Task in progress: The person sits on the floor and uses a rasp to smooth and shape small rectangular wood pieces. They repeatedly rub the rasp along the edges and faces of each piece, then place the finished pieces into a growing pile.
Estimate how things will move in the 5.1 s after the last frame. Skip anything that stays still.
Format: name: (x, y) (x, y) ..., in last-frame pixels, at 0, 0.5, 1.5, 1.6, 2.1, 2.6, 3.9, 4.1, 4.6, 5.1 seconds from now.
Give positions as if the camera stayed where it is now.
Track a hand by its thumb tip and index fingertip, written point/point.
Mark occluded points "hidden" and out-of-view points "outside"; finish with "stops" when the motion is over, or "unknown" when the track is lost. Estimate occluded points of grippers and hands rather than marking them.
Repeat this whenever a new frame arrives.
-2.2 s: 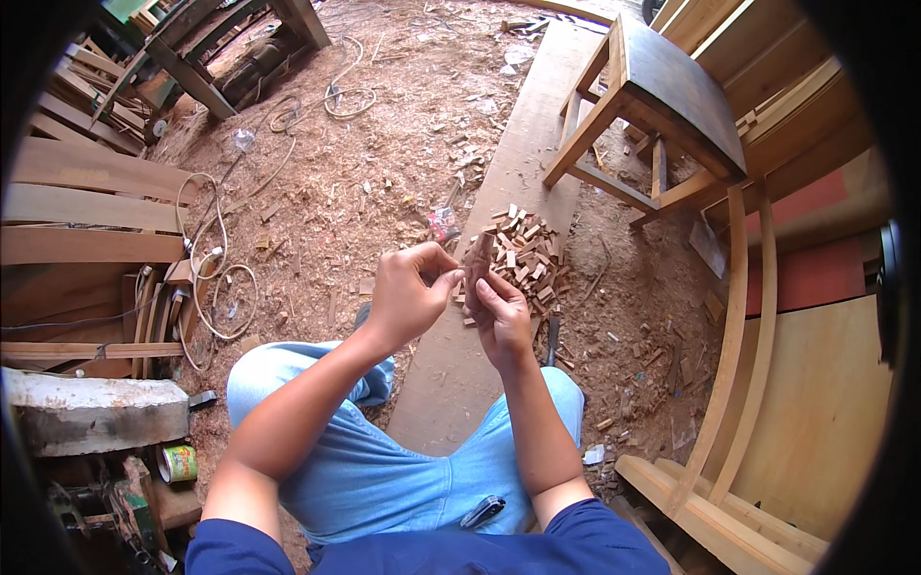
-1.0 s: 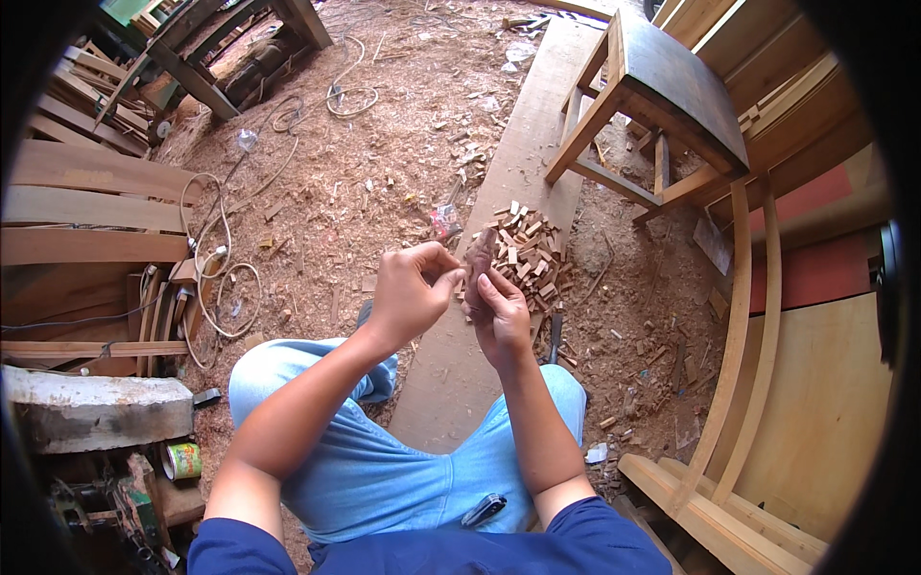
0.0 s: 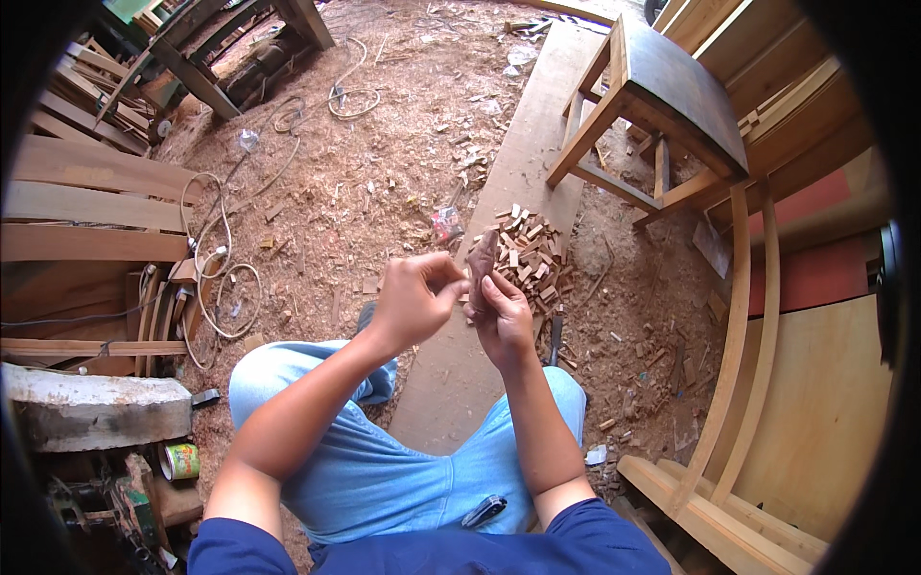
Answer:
small rectangular wood piece: (465, 280) (453, 259) (457, 265) (447, 252) (457, 266) stops
left hand: (465, 286)/(461, 285) (454, 268)/(451, 266) (453, 268)/(449, 265) (448, 259)/(444, 257) (457, 272)/(457, 262) (463, 274)/(455, 268) (456, 273)/(454, 267) stops
right hand: (488, 277)/(477, 265) (478, 281)/(468, 271) (477, 286)/(468, 269) (473, 288)/(464, 271) (489, 276)/(481, 264) (472, 282)/(461, 268) (476, 284)/(471, 268) (472, 288)/(467, 273) stops

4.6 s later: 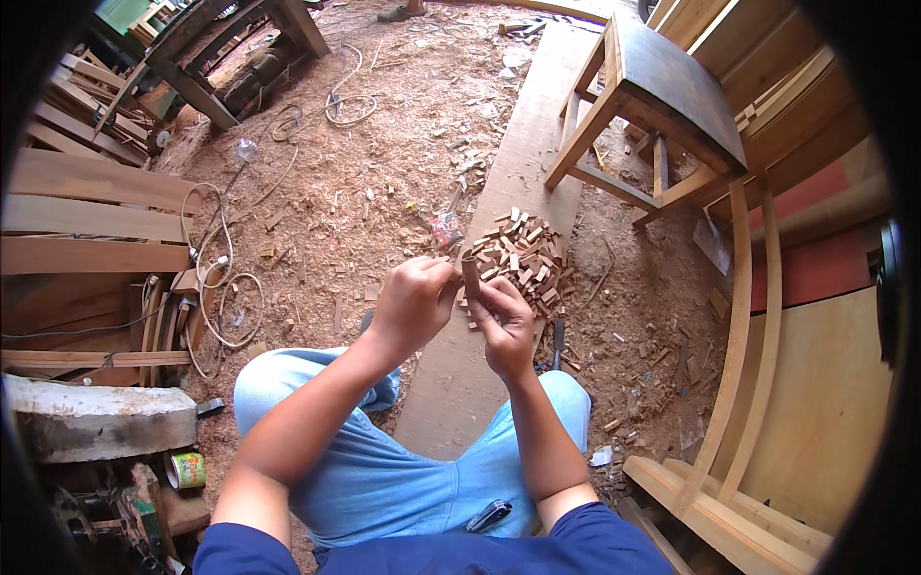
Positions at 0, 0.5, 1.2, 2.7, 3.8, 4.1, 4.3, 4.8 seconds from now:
rolled brown sandpaper (rasp): (472, 283) (468, 283) (474, 275) (459, 289) (487, 270) (497, 268) (503, 266) (493, 268)
small rectangular wood piece: (458, 279) (455, 277) (458, 276) (443, 278) (466, 274) (471, 293) (477, 294) (469, 293)
left hand: (456, 283)/(454, 282) (452, 286)/(454, 281) (455, 286)/(458, 281) (448, 286)/(450, 280) (474, 284)/(473, 274) (478, 296)/(472, 288) (480, 302)/(473, 290) (470, 304)/(470, 291)
right hand: (472, 299)/(465, 282) (467, 300)/(461, 282) (473, 294)/(467, 277) (466, 300)/(460, 278) (489, 285)/(478, 269) (496, 280)/(490, 263) (498, 278)/(493, 262) (486, 284)/(484, 268)

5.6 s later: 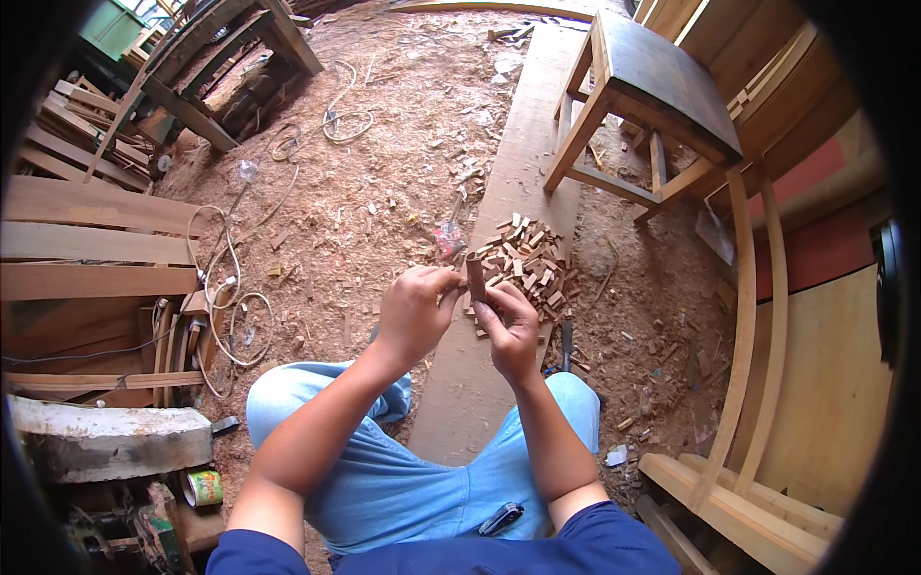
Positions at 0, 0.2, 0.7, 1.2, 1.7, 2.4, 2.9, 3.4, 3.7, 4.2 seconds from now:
rolled brown sandpaper (rasp): (476, 286) (474, 285) (470, 285) (470, 284) (467, 282) (451, 292) (444, 290) (529, 301) (513, 338) (524, 427)
left hand: (459, 290)/(458, 284) (460, 291)/(459, 287) (458, 295)/(459, 292) (458, 300)/(460, 295) (453, 297)/(456, 290) (444, 280)/(444, 274) (424, 270)/(429, 256) (468, 244)/(466, 241) (481, 308)/(484, 302) (493, 279)/(490, 261)
right hand: (476, 303)/(471, 290) (477, 303)/(472, 290) (473, 305)/(467, 293) (474, 303)/(469, 291) (468, 302)/(462, 286) (458, 308)/(455, 296) (448, 311)/(449, 301) (524, 315)/(524, 308) (510, 364)/(514, 353) (511, 443)/(518, 433)

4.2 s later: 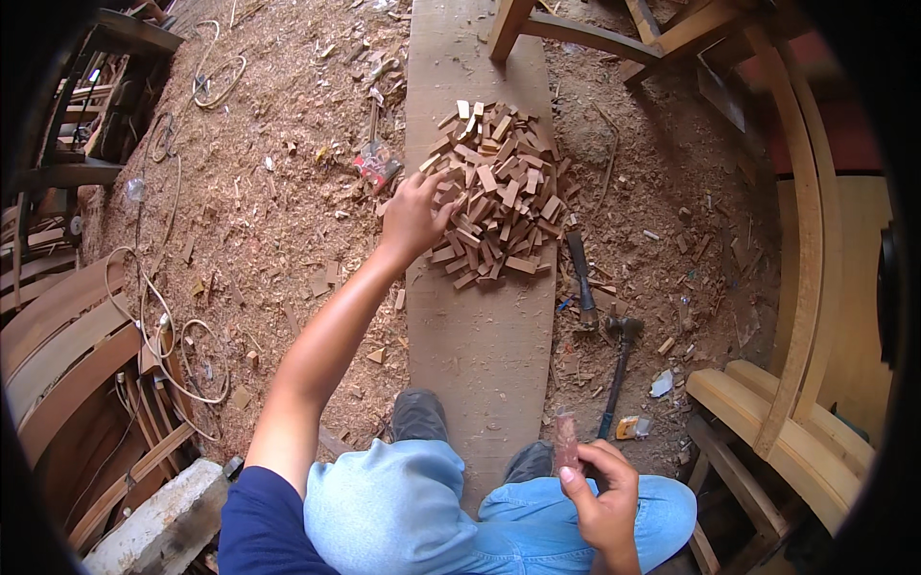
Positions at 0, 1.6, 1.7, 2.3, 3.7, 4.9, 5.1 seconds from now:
rolled brown sandpaper (rasp): (567, 446) (520, 265) (514, 272) (500, 341) (496, 361) stops
small rectangular wood piece: hidden (508, 292) (505, 296) (520, 314) (531, 329) stops
left hand: (453, 203)/(442, 178) (497, 289)/(509, 257) (495, 299)/(508, 265) (489, 330)/(529, 287) (500, 345)/(541, 294) stops
right hand: (554, 476)/(560, 455) (533, 302)/(520, 273) (531, 308)/(517, 279) (537, 348)/(514, 330) (537, 378)/(509, 364) (541, 374)/(512, 358) (547, 366)/(519, 347)

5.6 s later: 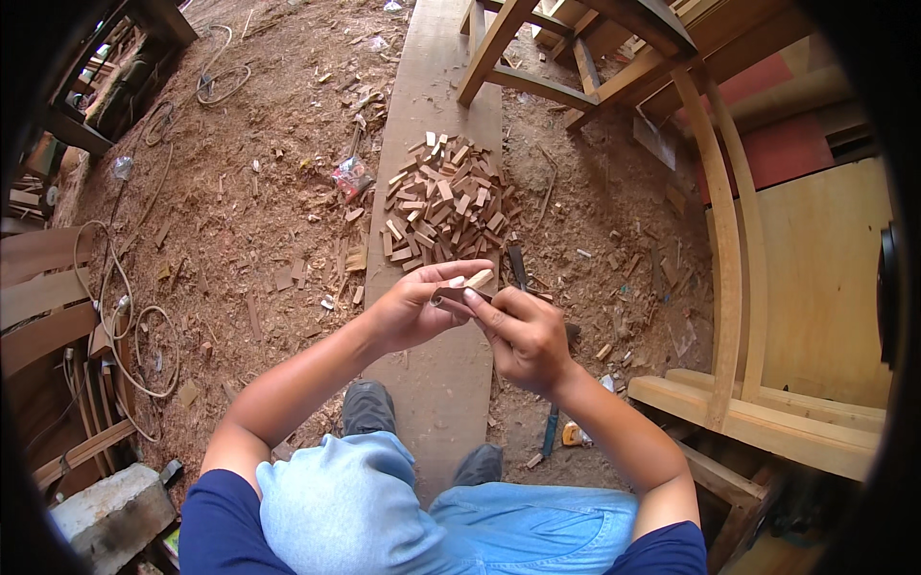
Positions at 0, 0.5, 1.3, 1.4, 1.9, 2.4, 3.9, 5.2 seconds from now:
rolled brown sandpaper (rasp): (456, 300) (506, 258) (518, 256) (516, 253) (488, 265) (432, 263) (415, 247) (408, 256)
small rectangular wood piece: (478, 280) (468, 274) (472, 267) (468, 258) (466, 269) (457, 249) (403, 255) (383, 251)
left hand: (454, 285)/(488, 262) (455, 278)/(481, 255) (470, 276)/(472, 258) (467, 267)/(470, 254) (465, 278)/(467, 263) (440, 264)/(444, 252) (398, 257)/(401, 247) (396, 261)/(393, 250)
right hand: (493, 313)/(470, 285) (519, 280)/(508, 251) (530, 270)/(524, 246) (527, 274)/(520, 249) (503, 290)/(492, 263) (464, 286)/(449, 252) (424, 274)/(420, 251) (420, 276)/(418, 255)

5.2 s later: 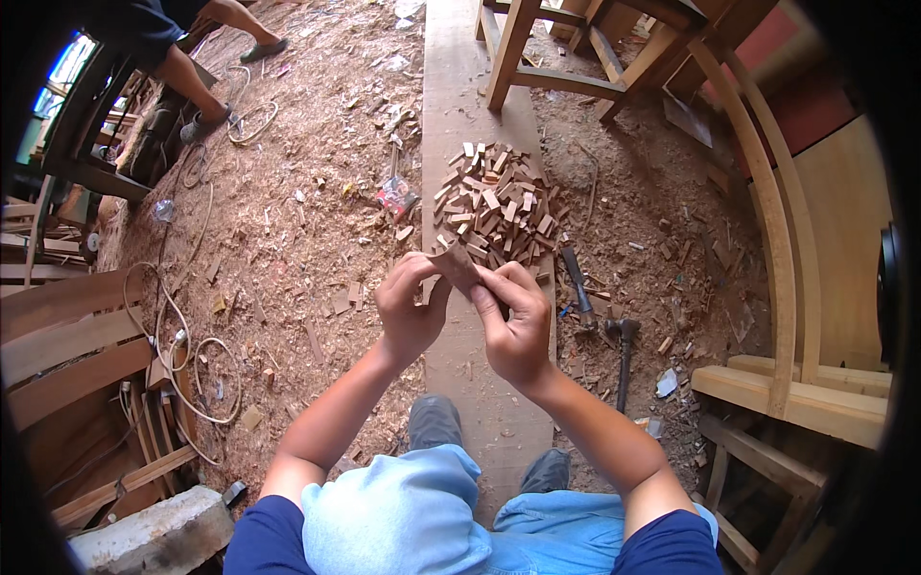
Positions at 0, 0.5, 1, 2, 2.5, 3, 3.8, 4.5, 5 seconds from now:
rolled brown sandpaper (rasp): (460, 270) (450, 267) (441, 268) (457, 263) (459, 262) (454, 265) (468, 254) (445, 272) (444, 274)
small rectangular wood piece: (436, 267) (438, 273) (429, 280) (441, 276) (441, 275) (444, 281) (456, 265) (453, 295) (450, 297)
right hand: (475, 289)/(471, 268) (465, 296)/(458, 268) (456, 301)/(449, 276) (468, 294)/(462, 269) (467, 292)/(461, 267) (464, 296)/(457, 271) (484, 279)/(480, 257) (475, 301)/(459, 274) (474, 305)/(458, 277)

